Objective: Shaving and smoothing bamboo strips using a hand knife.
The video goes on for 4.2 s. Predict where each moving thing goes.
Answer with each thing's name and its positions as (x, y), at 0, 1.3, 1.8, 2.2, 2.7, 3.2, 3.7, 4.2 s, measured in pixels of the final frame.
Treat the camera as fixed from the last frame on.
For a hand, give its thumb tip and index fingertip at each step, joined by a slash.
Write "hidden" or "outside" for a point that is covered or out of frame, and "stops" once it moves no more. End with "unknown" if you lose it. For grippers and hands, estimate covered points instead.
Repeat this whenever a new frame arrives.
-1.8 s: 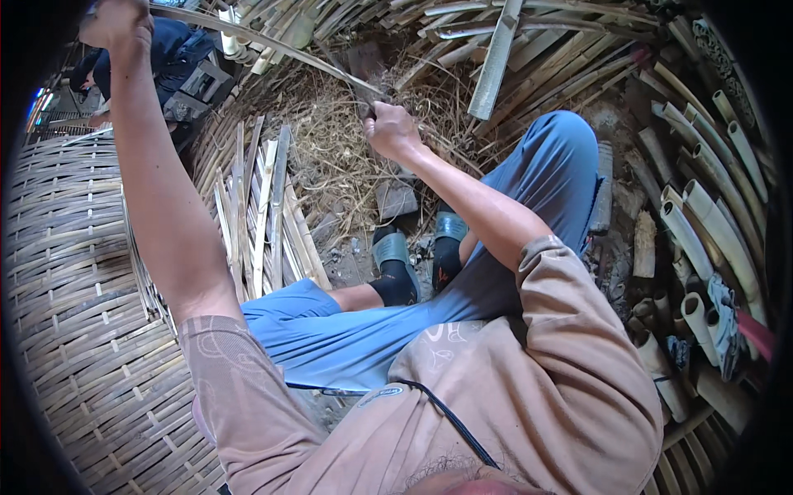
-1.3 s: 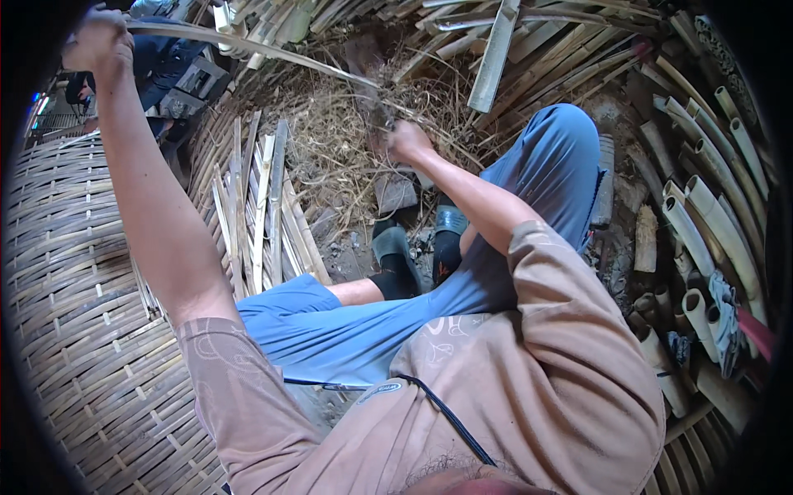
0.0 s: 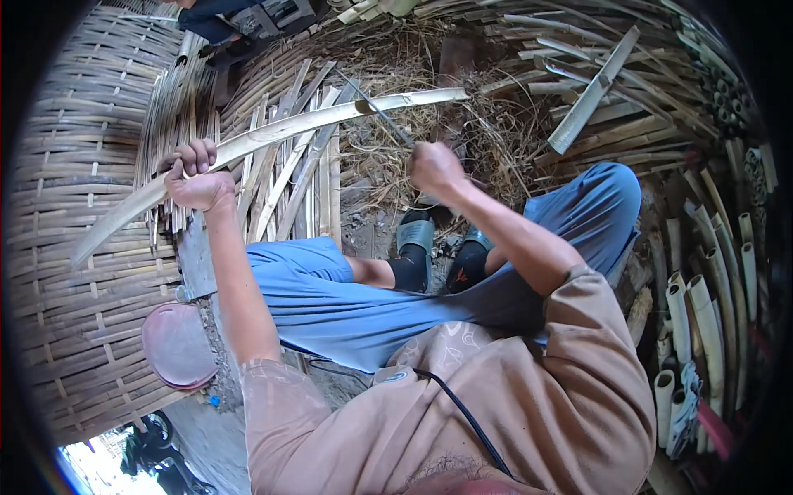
long split bamboo strip: (242, 145) (240, 139) (233, 136) (237, 124) (224, 79) (242, 73) (253, 99) (276, 101)
large knife with pale handle: (389, 124) (385, 140) (437, 133) (426, 124) (300, 89) (313, 84) (382, 116) hidden
left hand: (175, 160)/(185, 166) (189, 142)/(194, 158) (171, 136)/(181, 153) (134, 154)/(183, 134) (122, 109)/(172, 76) (137, 81)/(156, 46) (164, 105)/(188, 102) (195, 129)/(193, 104)
right hand: (412, 157)/(412, 163) (410, 173)/(412, 171) (445, 161)/(448, 163) (445, 160)/(443, 155) (374, 148)/(375, 149) (379, 148)/(382, 149) (402, 145)/(400, 142) (437, 141)/(444, 144)

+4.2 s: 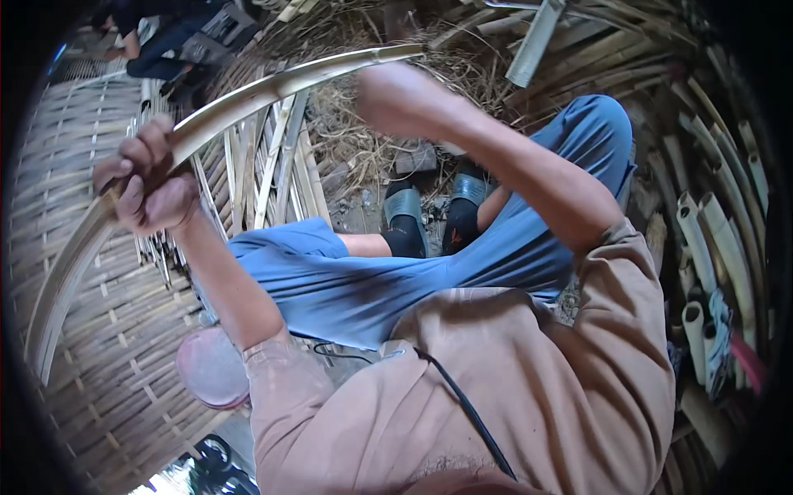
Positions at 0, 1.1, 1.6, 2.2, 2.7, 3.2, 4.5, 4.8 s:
long split bamboo strip: (192, 134) (190, 129) (198, 122) (177, 23) outside outside (440, 25) (432, 14)
large knife with pale handle: hidden (374, 84) (420, 81) (354, 67) (420, 12) (442, 3) (473, 55) (442, 55)
left hand: (134, 185)/(126, 166) (108, 195)/(104, 185) (108, 191)/(109, 184) unknown
right hand: (374, 110)/(385, 111) (410, 105)/(407, 106) (433, 111)/(436, 109) (355, 91)/(354, 68) (412, 36)/(410, 41) (432, 27)/(434, 29) (452, 15)/(456, 17) (431, 17)/(430, 19)

